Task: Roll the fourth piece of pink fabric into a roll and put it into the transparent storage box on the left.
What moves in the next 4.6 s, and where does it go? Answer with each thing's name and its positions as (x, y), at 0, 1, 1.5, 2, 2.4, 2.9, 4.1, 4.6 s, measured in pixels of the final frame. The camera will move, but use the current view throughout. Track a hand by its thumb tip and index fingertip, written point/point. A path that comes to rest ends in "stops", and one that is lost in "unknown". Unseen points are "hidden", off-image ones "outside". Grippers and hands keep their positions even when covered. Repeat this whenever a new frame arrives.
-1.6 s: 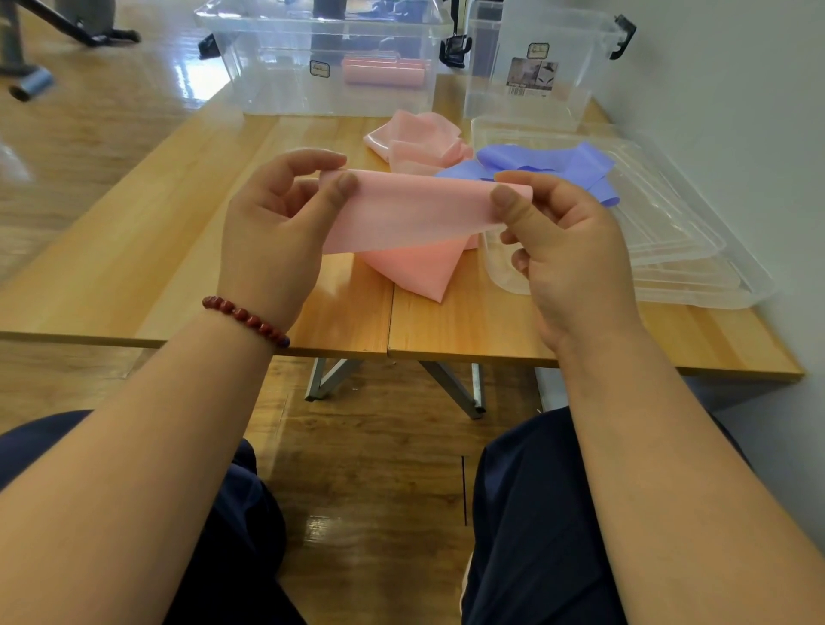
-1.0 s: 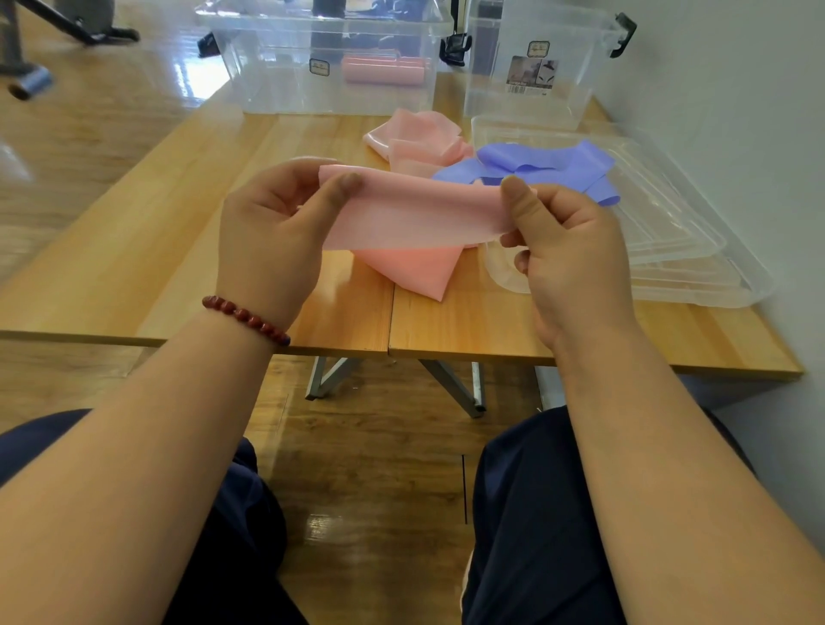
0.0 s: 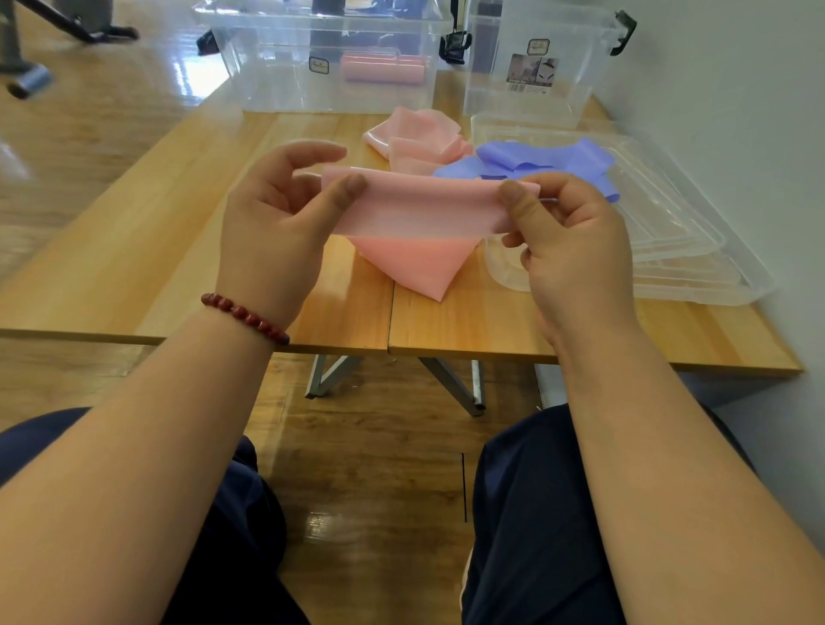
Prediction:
left hand: (359, 171)/(349, 151) (349, 179)/(344, 160) (366, 191)/(362, 169) (362, 186)/(353, 160) (359, 191)/(361, 175) (370, 193)/(364, 175) (358, 171)/(352, 151) (380, 160)/(391, 181)
right hand: (506, 176)/(507, 184) (585, 158)/(514, 155) (496, 192)/(502, 167) (499, 190)/(498, 177) (488, 195)/(503, 165) (492, 188)/(499, 167) (474, 214)/(493, 170) (472, 207)/(474, 190)

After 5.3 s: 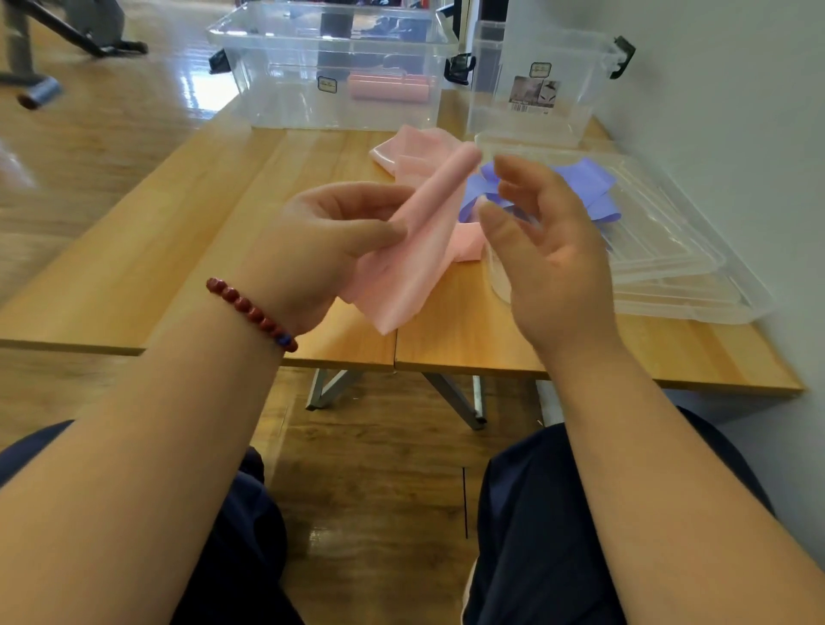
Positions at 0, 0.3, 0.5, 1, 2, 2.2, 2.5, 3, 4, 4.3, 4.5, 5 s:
pink fabric strip: (416, 242) (420, 256) (419, 231) (426, 170) (410, 193) (402, 200) (402, 200) (403, 193) (409, 182) stops
left hand: (402, 231)/(419, 197) (417, 223)/(428, 195) (403, 198)/(414, 187) (385, 134)/(389, 84) (372, 152)/(375, 137) (364, 152)/(365, 129) (357, 169)/(368, 140) (370, 162)/(373, 140) (362, 149)/(364, 128) (371, 164)/(373, 138) (369, 158)/(373, 141) (381, 156)/(377, 142)
right hand: (479, 201)/(493, 153) (466, 205)/(463, 172) (490, 166)/(490, 151) (498, 124)/(511, 96) (454, 150)/(460, 129) (453, 153)/(455, 129) (450, 162)/(458, 140) (458, 160)/(454, 142) (459, 165)/(458, 133) (462, 154)/(466, 130) (463, 168)/(464, 140) (460, 159)/(466, 130)

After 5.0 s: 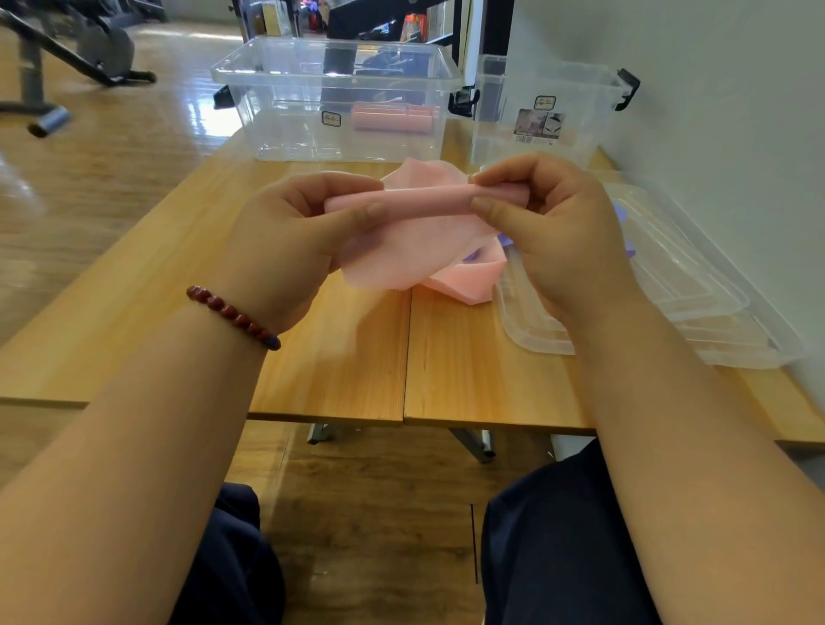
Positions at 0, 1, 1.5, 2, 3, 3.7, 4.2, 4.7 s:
pink fabric strip: (420, 228) (426, 180) (559, 2) outside outside (615, 125) (588, 171) (538, 220)
left hand: (389, 203)/(384, 188) (369, 125)/(375, 94) outside unknown
right hand: (472, 203)/(478, 176) (496, 117)/(488, 115) outside unknown

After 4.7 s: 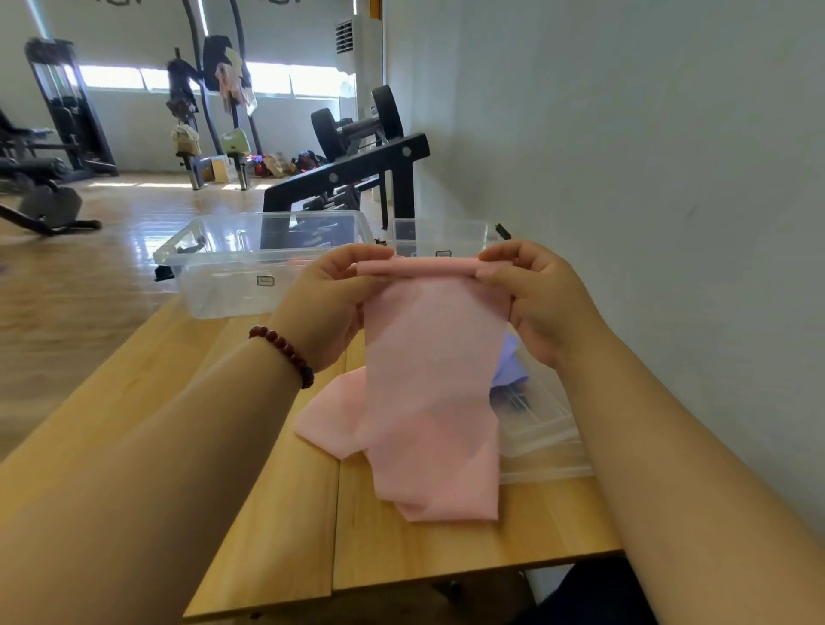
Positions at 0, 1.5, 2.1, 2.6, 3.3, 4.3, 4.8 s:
pink fabric strip: (431, 380) (438, 412) (437, 417) (431, 417) (429, 419) (433, 416) (416, 404)
left hand: (386, 272)/(395, 256) (402, 336)/(407, 325) (395, 348)/(405, 336) (391, 345)/(406, 331) (380, 352)/(388, 336) (382, 355)/(390, 341) (353, 333)/(338, 321)
right hand: (476, 273)/(479, 261) (478, 337)/(478, 321) (468, 346)/(470, 332) (459, 342)/(462, 332) (459, 344)/(458, 333) (461, 355)/(461, 337) (447, 345)/(444, 327)

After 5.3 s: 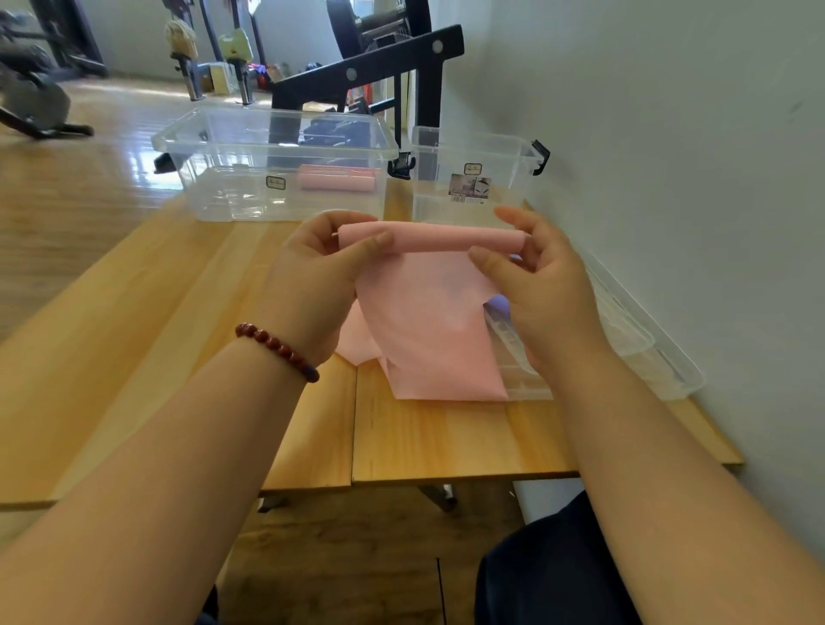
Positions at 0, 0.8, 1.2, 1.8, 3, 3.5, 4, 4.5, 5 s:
pink fabric strip: (425, 304) (369, 273) (348, 276) (353, 278) (366, 309) (391, 349) (391, 358) (407, 367) (431, 348)
left hand: (386, 235)/(379, 223) (291, 233)/(276, 232) (243, 233)/(228, 241) (224, 236)/(200, 238) (210, 249)/(191, 251) (251, 305)/(240, 301) (326, 298)/(324, 261) (363, 275)/(371, 292) (404, 264)/(405, 241)
right hand: (471, 248)/(492, 210) (463, 268)/(440, 263) (465, 288)/(454, 255) (437, 250)/(413, 254) (443, 249)/(429, 261) (435, 265)/(433, 293) (407, 273)/(401, 290) (437, 327)/(425, 326) (455, 275)/(433, 283)

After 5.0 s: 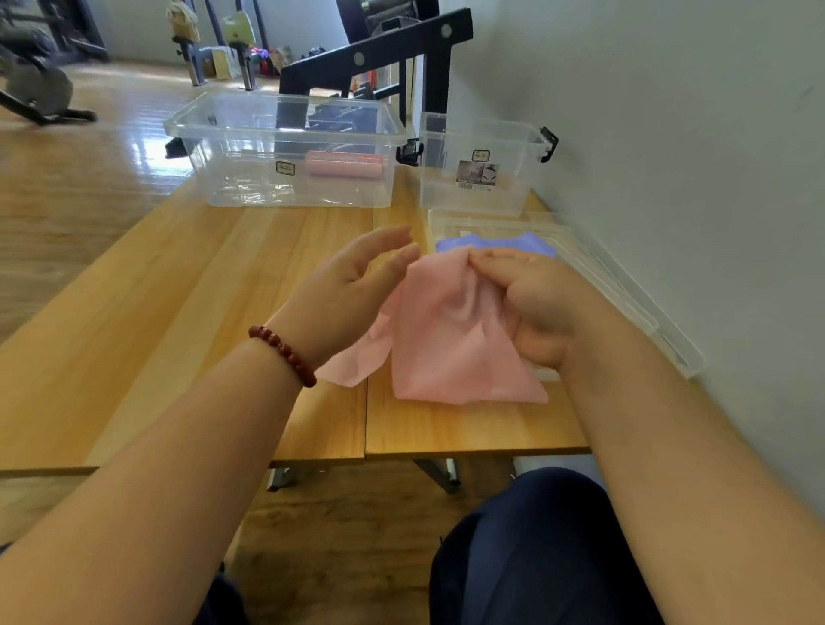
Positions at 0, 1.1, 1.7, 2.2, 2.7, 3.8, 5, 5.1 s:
pink fabric strip: (441, 329) (448, 340) (414, 337) (390, 318) (384, 304) (406, 305) (421, 311) (419, 312)
left hand: (417, 246)/(417, 224) (359, 251)/(371, 230) (291, 313)/(286, 275) (340, 277)/(347, 248) (327, 254)/(330, 233) (348, 240)/(342, 215) (368, 253)/(376, 231) (362, 258)/(374, 232)
right hand: (465, 258)/(443, 266) (509, 270)/(506, 269) (453, 284)/(454, 270) (394, 265)/(405, 211) (404, 230)/(418, 228) (434, 228)/(446, 211) (451, 240)/(460, 213) (450, 246)/(458, 217)

